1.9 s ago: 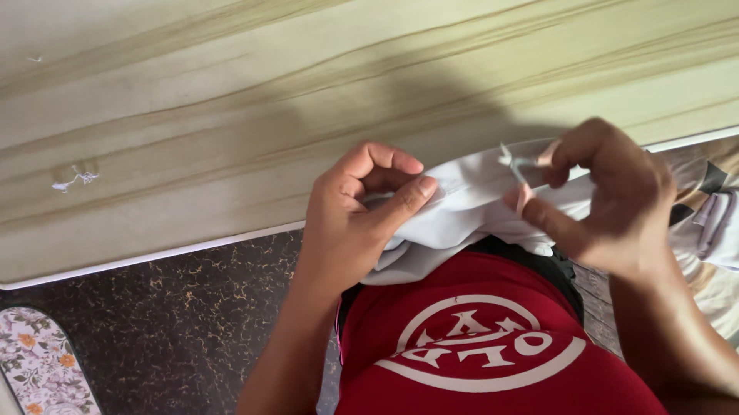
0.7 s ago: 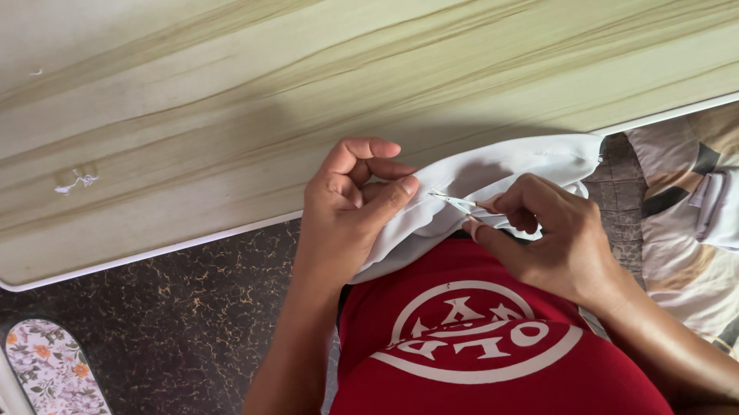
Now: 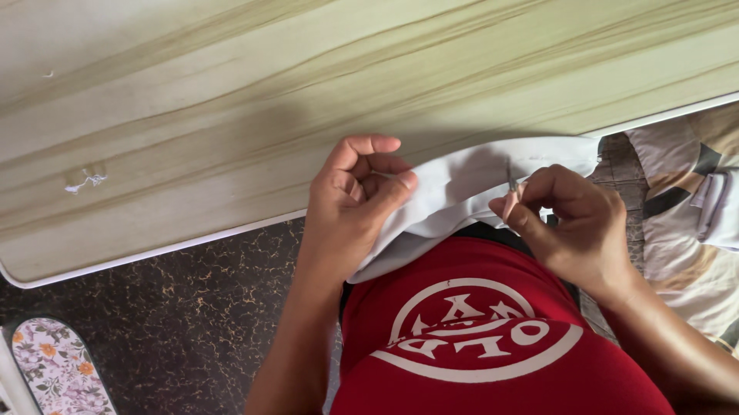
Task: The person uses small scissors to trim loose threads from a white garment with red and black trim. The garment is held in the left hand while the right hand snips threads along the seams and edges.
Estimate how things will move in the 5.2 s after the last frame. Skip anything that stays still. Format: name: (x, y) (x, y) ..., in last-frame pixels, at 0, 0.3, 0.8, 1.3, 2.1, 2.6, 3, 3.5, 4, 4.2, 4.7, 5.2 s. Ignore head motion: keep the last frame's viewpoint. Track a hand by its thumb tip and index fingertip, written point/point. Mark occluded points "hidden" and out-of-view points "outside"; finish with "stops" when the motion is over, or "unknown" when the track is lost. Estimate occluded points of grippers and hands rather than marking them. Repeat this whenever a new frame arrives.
small pink-handled scissors: (513, 190) (506, 202) (485, 210) (474, 213) (550, 143) (562, 98) (533, 89) (496, 196) (482, 195) (482, 194) (482, 190) (566, 133)
white garment with red and black trim: (464, 194) (467, 199) (472, 194) (472, 193) (467, 202) (476, 198) (483, 191) (475, 192) (475, 192) (475, 192) (475, 193) (474, 205)
left hand: (413, 180)/(399, 145) (438, 199)/(426, 156) (425, 180)/(423, 141) (433, 185)/(429, 148) (418, 168)/(423, 147) (426, 179)/(418, 172) (444, 170)/(408, 181) (444, 166)/(409, 175) (445, 172)/(410, 180) (443, 172)/(410, 182) (441, 171)/(409, 184) (423, 181)/(404, 175)
right hand: (503, 201)/(517, 205) (493, 230)/(511, 211) (483, 241)/(515, 218) (477, 242)/(507, 220) (549, 153)/(578, 113) (548, 143)/(568, 85) (530, 130)/(555, 80) (500, 228)/(538, 212) (488, 227)/(523, 214) (491, 225)/(523, 215) (501, 213)/(524, 210) (543, 175)/(561, 160)

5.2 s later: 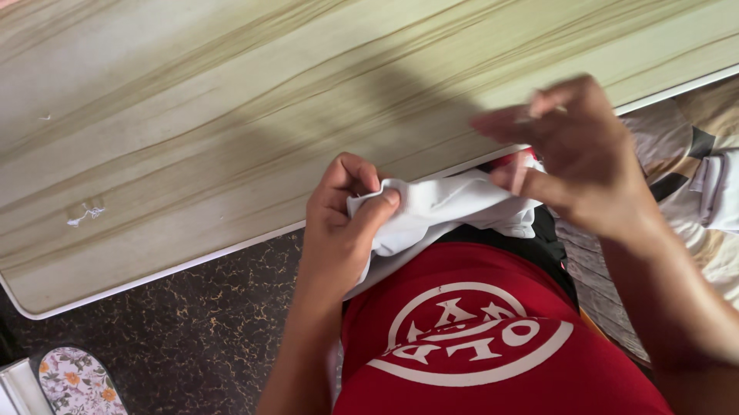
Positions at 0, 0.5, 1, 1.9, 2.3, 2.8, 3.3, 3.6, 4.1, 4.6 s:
small pink-handled scissors: (527, 134) (474, 137) (475, 140) (487, 181) (479, 178) (524, 78) (506, 119) (559, 97) (543, 104) (501, 185)
white garment with red and black trim: (445, 211) (446, 212) (450, 207) (444, 193) (443, 193) (464, 197) (455, 203) (452, 197) (450, 200) (437, 197)
left hand: (393, 192)/(374, 188) (435, 220)/(424, 178) (427, 192)/(427, 194) (402, 184)/(389, 143) (400, 185)/(390, 141) (422, 193)/(406, 143) (424, 195)/(418, 156) (394, 210)/(390, 216) (401, 200)/(399, 198) (388, 181)/(402, 189)
right hand: (509, 177)/(525, 160) (475, 181)/(469, 123) (479, 177)/(484, 125) (498, 188)/(525, 167) (464, 200)/(488, 174) (503, 109)/(534, 73) (497, 140)/(511, 106) (545, 119)/(567, 81) (545, 128)/(556, 89) (498, 190)/(526, 162)

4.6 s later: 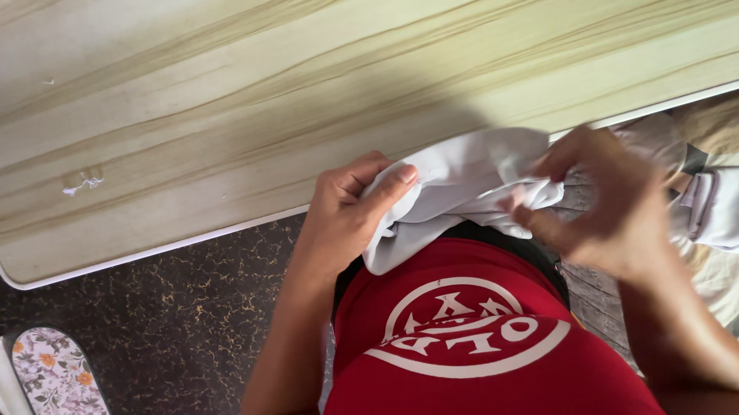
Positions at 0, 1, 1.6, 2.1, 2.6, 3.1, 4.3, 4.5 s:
small pink-handled scissors: (516, 184) (458, 204) (460, 201) (472, 205) (459, 206) (490, 188) (461, 211) (463, 212)
left hand: (409, 171)/(420, 181) (407, 166)/(422, 203) (408, 164)/(427, 199) (417, 179)/(418, 149) (421, 177)/(415, 139) (416, 175)/(412, 142) (423, 192)/(412, 146) (424, 194)/(412, 146)
right hand: (513, 189)/(543, 164) (474, 224)/(508, 212) (477, 219)/(502, 217) (478, 233)/(509, 215) (468, 234)/(501, 214) (489, 210)/(510, 215) (472, 238)/(501, 226) (474, 239)/(507, 229)

